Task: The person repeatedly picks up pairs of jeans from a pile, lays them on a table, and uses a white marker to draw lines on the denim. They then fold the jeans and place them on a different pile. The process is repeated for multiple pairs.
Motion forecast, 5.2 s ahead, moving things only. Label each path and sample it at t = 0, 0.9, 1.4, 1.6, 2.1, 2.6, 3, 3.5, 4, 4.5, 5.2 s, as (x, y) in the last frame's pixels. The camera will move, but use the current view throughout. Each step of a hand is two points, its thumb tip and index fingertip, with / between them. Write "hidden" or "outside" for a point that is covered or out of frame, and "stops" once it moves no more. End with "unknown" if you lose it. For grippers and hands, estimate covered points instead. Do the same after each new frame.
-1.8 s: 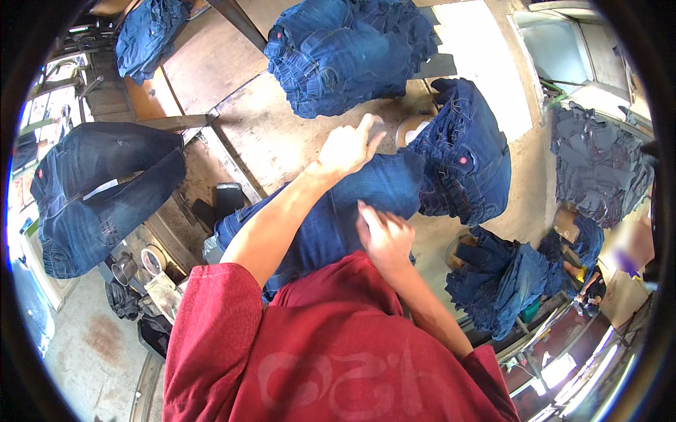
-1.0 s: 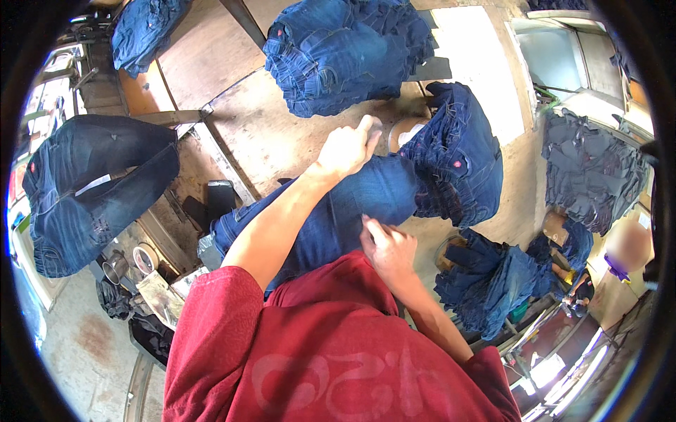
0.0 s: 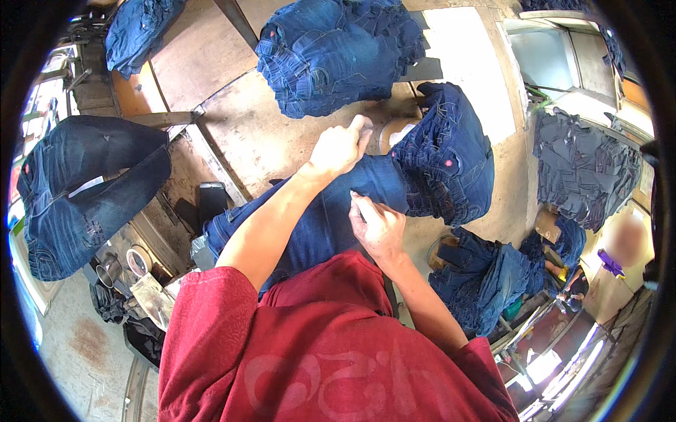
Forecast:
blue jeans: (322, 216) (323, 215) (322, 216) (323, 218) (309, 228) (302, 222) stops
white marker: (356, 200) (358, 203) (358, 202) (358, 205) (365, 231) (276, 229) (277, 229) (282, 228) (284, 230) (287, 233) (292, 236)
left hand: (369, 133)/(365, 123) (369, 133)/(365, 125) (365, 133)/(362, 125) (364, 134)/(358, 126) (280, 237)/(271, 193) (272, 210)/(266, 203) (274, 208)/(273, 200) (276, 207)/(272, 201) (276, 205)/(267, 203) (276, 203)/(263, 205) (276, 202)/(268, 203)
right hand: (356, 201)/(355, 197) (358, 205)/(358, 200) (356, 207)/(355, 202) (361, 211)/(360, 205) (358, 233)/(361, 223) (275, 231)/(274, 229) (276, 233)/(276, 231) (283, 234)/(282, 233) (285, 236)/(284, 232) stops

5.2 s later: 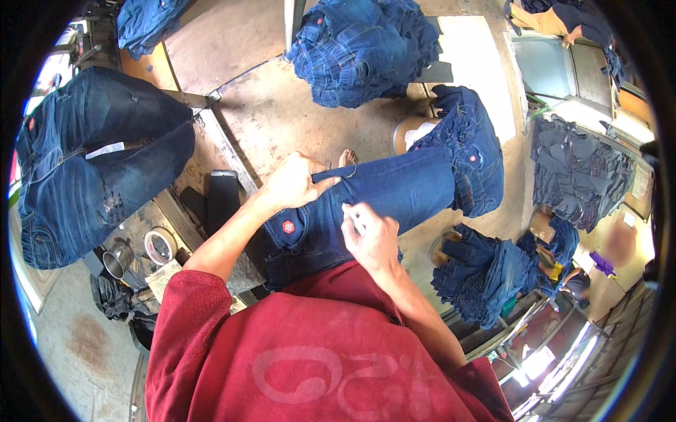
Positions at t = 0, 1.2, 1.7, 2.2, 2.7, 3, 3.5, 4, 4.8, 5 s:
white marker: (352, 215) (347, 217) (348, 216) (350, 223) (353, 216) (351, 218) (414, 212) (416, 233) (392, 252) (365, 260)
left hand: (335, 181)/(323, 183) (332, 180)/(327, 178) (334, 178)/(322, 182) (332, 180)/(323, 180) (332, 179)/(325, 179) (334, 181)/(327, 171) (310, 263)/(293, 249) (322, 246)/(325, 234) (319, 257)/(326, 233) (318, 255)/(323, 237)
right hand: (348, 215)/(349, 212) (348, 220)/(348, 221) (349, 222)/(348, 219) (350, 225)/(350, 223) (352, 220)/(354, 222) (354, 222)/(353, 219) (411, 216)/(419, 198) (412, 235)/(412, 226) (387, 252)/(389, 249) (362, 258)/(369, 259)

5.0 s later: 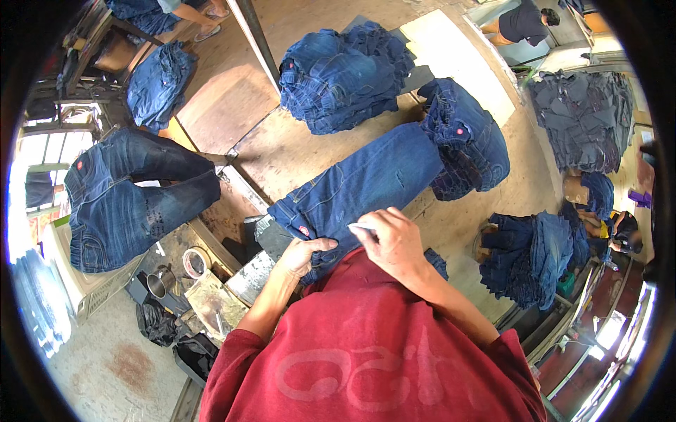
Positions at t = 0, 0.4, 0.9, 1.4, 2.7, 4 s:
blue jeans: (357, 190) (358, 189) (358, 191) (357, 190) (356, 189) (382, 176)
white marker: (361, 229) (362, 224) (375, 206) (352, 218) (347, 207) (403, 155)
left hand: (330, 246)/(333, 231) (329, 246)/(332, 231) (331, 242)/(332, 228) (331, 244)/(333, 232) (327, 244)/(331, 223) (389, 196)/(382, 191)
right hand: (359, 228)/(365, 227) (358, 221)/(367, 221) (371, 203)/(375, 203) (349, 219)/(357, 217) (350, 211)/(348, 203) (398, 176)/(403, 153)

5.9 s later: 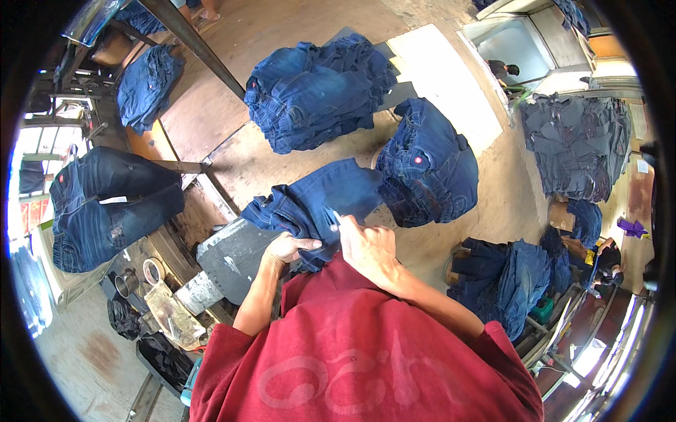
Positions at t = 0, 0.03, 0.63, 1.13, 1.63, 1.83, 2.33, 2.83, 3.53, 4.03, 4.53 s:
blue jeans: (317, 206) (318, 206) (304, 220) (365, 138) (297, 211) (298, 223) (294, 227) (287, 233) (293, 226) stops
white marker: (338, 218) (337, 219) (381, 190) (442, 101) (367, 220) (412, 191) (388, 194) (317, 225) (301, 236) (294, 223) (297, 225)
left hand: (318, 245)/(323, 228) (317, 245)/(323, 228) (279, 293)/(275, 270) (336, 187)/(341, 178) (252, 249)/(261, 239) (278, 288)/(275, 275) (266, 194)/(242, 178) (308, 177)/(282, 192) (301, 162)/(288, 174) stops
right hand: (340, 237)/(338, 225) (340, 239)/(339, 226) (375, 190)/(379, 197) (428, 93)/(435, 107) (357, 225)/(365, 214) (392, 188)/(393, 196) (386, 178)/(387, 190) (314, 227)/(314, 214) (303, 239)/(298, 233) (297, 227)/(294, 225) (301, 228)/(297, 225)

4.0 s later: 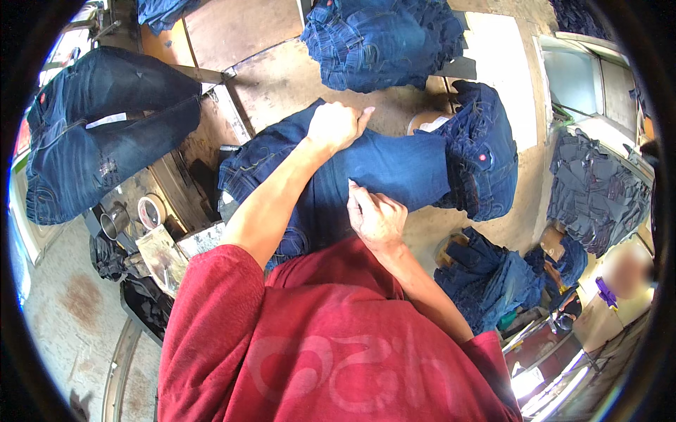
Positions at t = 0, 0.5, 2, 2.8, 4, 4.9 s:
blue jeans: (336, 181) (338, 181) (340, 181) (339, 186) (346, 182) (350, 181)
white marker: (354, 190) (357, 195) (365, 198) (405, 192) (408, 177) (389, 207)
left hand: (373, 113)/(352, 122) (372, 113)/(350, 123) (371, 113)/(351, 124) (292, 193)/(247, 182) (318, 203)/(327, 193) (361, 218)/(365, 214)
right hand: (356, 195)/(354, 193) (360, 198)/(357, 195) (363, 201)/(366, 207) (393, 190)/(406, 179) (377, 196)/(397, 176) (379, 203)/(387, 211)

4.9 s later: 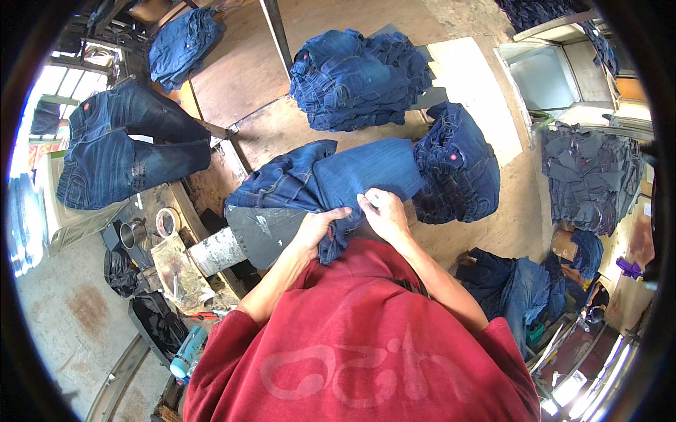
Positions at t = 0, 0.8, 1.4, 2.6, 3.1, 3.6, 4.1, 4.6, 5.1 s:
blue jeans: (333, 185) (348, 185) (349, 180) (335, 177) (329, 175) (331, 177) (474, 96) (395, 73) (395, 73)
white marker: (369, 202) (383, 194) (357, 208) hidden (404, 291) (425, 156) (440, 166) (452, 175) (477, 171)
left hand: (345, 214)/(350, 213) (340, 229)/(348, 215) (334, 233)/(341, 217) (302, 192)/(300, 190) (277, 193)/(279, 193) (252, 188)/(263, 181) (390, 66)/(394, 71) (272, 86)/(269, 86) (438, 155)/(435, 151)
right hand: (359, 198)/(368, 206) (379, 197)/(382, 197) (361, 209)/(369, 210) (391, 258)/(389, 262) (401, 274)/(403, 280) (412, 144)/(414, 151) (583, 100)/(581, 111) (446, 192)/(459, 175) (467, 178)/(477, 175)

